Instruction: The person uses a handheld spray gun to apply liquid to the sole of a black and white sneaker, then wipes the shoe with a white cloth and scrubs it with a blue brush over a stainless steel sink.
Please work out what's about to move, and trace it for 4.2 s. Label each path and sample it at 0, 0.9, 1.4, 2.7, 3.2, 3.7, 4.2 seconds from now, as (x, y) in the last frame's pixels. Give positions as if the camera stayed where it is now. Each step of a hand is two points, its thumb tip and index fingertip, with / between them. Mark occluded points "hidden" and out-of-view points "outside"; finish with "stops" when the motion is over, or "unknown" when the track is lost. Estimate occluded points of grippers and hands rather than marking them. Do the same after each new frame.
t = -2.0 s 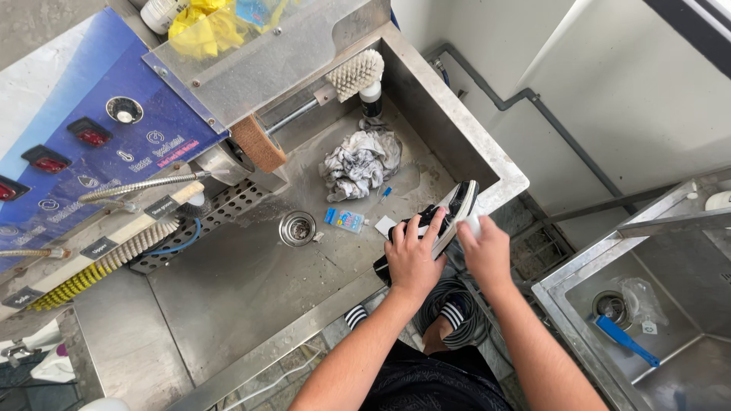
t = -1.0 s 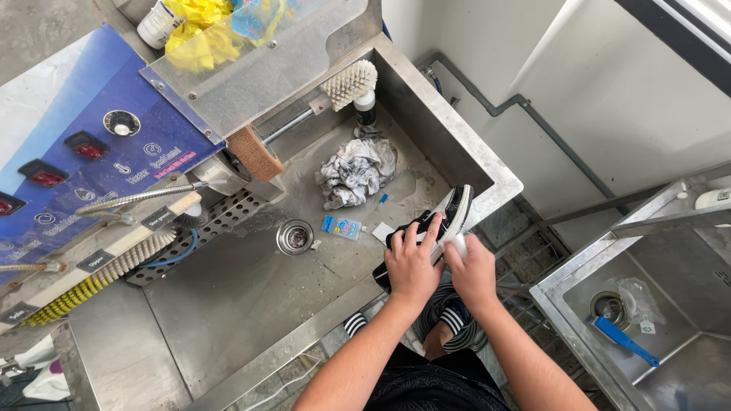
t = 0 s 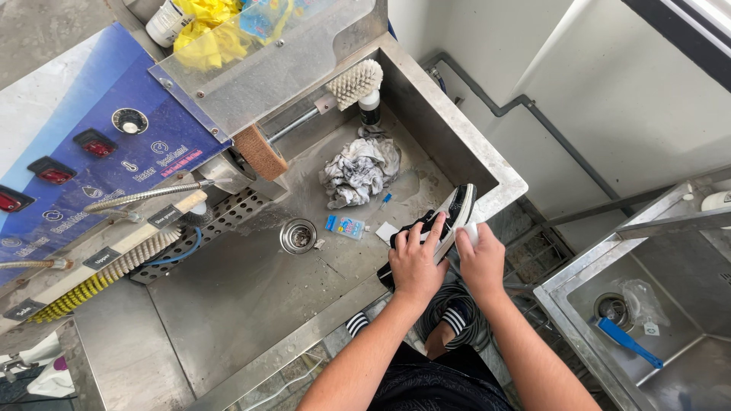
small white sponge: (469, 233) (469, 235) (457, 250) (474, 217) (472, 217) (465, 227) (452, 237)
left hand: (446, 264)/(442, 215) (448, 263)/(445, 214) (450, 256)/(444, 216) (439, 264)/(446, 217) (441, 264)/(434, 220) (414, 245)/(398, 256) (422, 243)/(404, 258)
right hand: (457, 234)/(464, 241) (459, 231)/(473, 235) (448, 248)/(456, 253) (467, 231)/(467, 217) (469, 230)/(471, 216) (458, 237)/(464, 220) (454, 250)/(452, 235)

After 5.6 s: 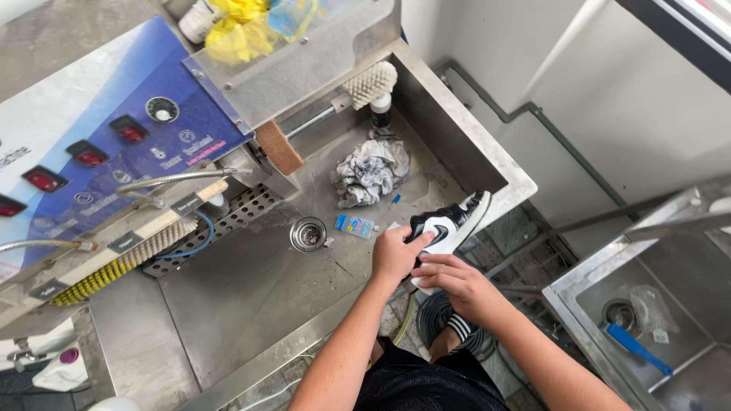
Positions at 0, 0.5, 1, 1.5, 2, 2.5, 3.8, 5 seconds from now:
black and white sneaker: (443, 232) (442, 230) (446, 226) (512, 225) (609, 267) (645, 271) (615, 245) (607, 249)
small white sponge: (425, 283) (432, 269) (439, 268) (632, 333) (729, 366) (724, 366) (682, 307) (620, 286)
left hand: (432, 230)/(417, 241) (433, 232)/(415, 246) (435, 227)/(418, 240) (501, 228)/(478, 238) (595, 268)/(572, 279) (631, 273)/(605, 287) (607, 249)/(596, 248) (596, 252)/(591, 247)
right hand: (450, 270)/(429, 273) (447, 265)/(434, 268) (443, 278)/(432, 252) (632, 332)/(647, 321) (725, 358)/(726, 351) (715, 355)/(727, 353) (673, 319)/(687, 299) (616, 300)/(620, 281)

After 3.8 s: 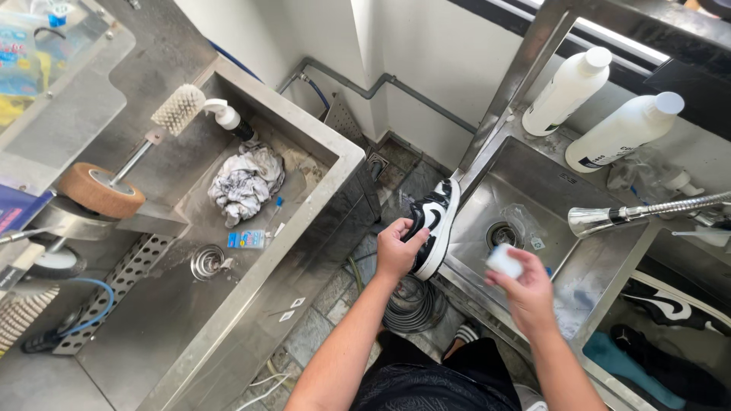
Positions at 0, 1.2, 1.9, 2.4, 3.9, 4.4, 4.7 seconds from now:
black and white sneaker: (433, 225) (428, 230) (420, 238) (413, 248) (402, 245) stops
small white sponge: (505, 263) (422, 265) (409, 274) (454, 222) (447, 223) (431, 241) (430, 248)
left hand: (426, 231)/(421, 231) (420, 235)/(417, 232) (410, 246)/(407, 242) (394, 260)/(393, 250) (393, 245)/(390, 240) stops
right hand: (499, 277)/(508, 254) (425, 279)/(424, 260) (411, 291)/(407, 274) (451, 231)/(451, 217) (436, 246)/(435, 235) (430, 254)/(427, 244) (437, 263)/(435, 253)

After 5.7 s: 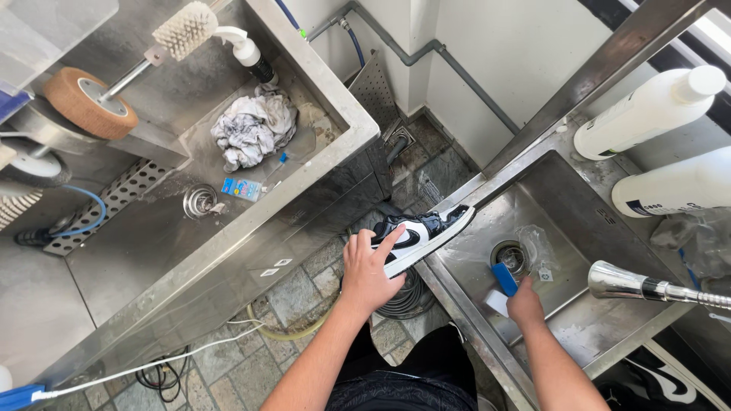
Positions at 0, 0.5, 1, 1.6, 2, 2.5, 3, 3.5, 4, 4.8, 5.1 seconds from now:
blue scrub brush: (507, 282) (494, 246) (443, 284) (437, 285) (451, 280) (456, 286) (478, 274) (460, 278) (480, 263) (461, 285) (435, 302)
left hand: (403, 275)/(403, 225) (406, 277)/(413, 226) (400, 276)/(412, 230) (401, 275)/(413, 230) (401, 275)/(415, 230) (402, 276)/(415, 232) (402, 277)/(414, 233) (402, 276)/(413, 233) (402, 278)/(414, 232) (416, 271)/(418, 233) (415, 252)/(411, 241)
right hand: (516, 292)/(523, 275) (482, 253)/(496, 230) (456, 269)/(464, 246) (455, 269)/(464, 249) (461, 270)/(468, 250) (458, 270)/(466, 255) (461, 270)/(473, 257) (461, 270)/(468, 256) (470, 255)/(483, 241) (458, 274)/(468, 258) (433, 286)/(442, 266)

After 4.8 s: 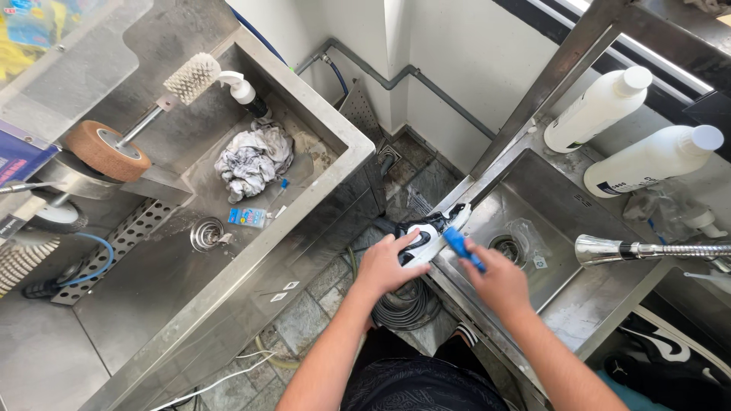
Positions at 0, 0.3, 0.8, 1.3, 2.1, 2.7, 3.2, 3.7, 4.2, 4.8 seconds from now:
black and white sneaker: (426, 236) (429, 238) (426, 238) (405, 215) (418, 219) (419, 218) (424, 222) (422, 222) (427, 216) (394, 229)
blue scrub brush: (464, 249) (444, 258) (431, 288) (442, 267) (438, 178) (436, 213) (430, 193) (428, 223) (413, 277) (432, 250)
left hand: (422, 266)/(417, 232) (418, 248)/(412, 239) (413, 242)/(409, 240) (407, 230)/(399, 229) (431, 245)/(417, 218) (431, 243)/(416, 215) (435, 248)/(423, 218) (432, 249)/(419, 220) (434, 247)/(425, 219) (434, 242)/(425, 219)
right hand: (460, 263)/(466, 247) (439, 275)/(445, 256) (435, 299)/(436, 275) (440, 278)/(447, 263) (439, 184)/(450, 176) (445, 220)/(455, 211) (448, 199)/(458, 188) (448, 228)/(456, 217) (442, 286)/(451, 270) (448, 255)/(453, 240)

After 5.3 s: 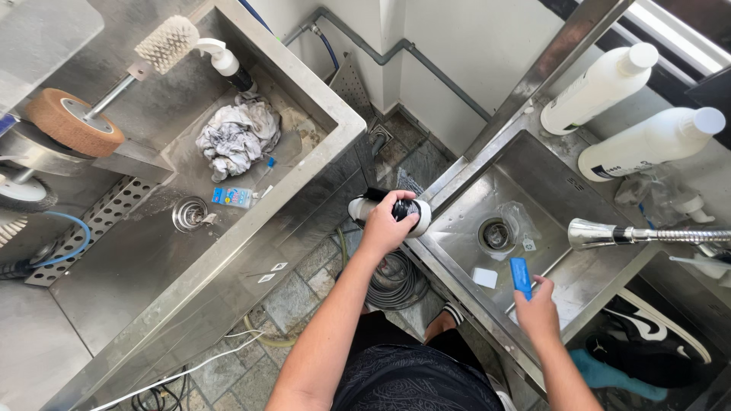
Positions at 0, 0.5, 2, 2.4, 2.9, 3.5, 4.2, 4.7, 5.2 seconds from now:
black and white sneaker: (391, 212) (392, 223) (395, 227) (405, 226) (399, 231) (395, 233) stops
small white sponge: (484, 277) (484, 277) hidden (593, 325) (484, 223) (456, 215) (453, 211) (451, 219) (461, 219)
blue scrub brush: (521, 280) hidden (519, 255) stops
left hand: (415, 216)/(410, 197) (411, 229)/(409, 200) (429, 254)/(438, 199) (437, 241)/(427, 197) (433, 236)/(423, 184) stops
right hand: (517, 291)/(535, 279) (508, 276)/(507, 263) (539, 311)/(555, 309) (607, 326)/(589, 317) (491, 223)/(481, 213) (445, 222)/(448, 212) (457, 221)/(455, 213) (443, 227)/(447, 218) (472, 210)/(461, 215)

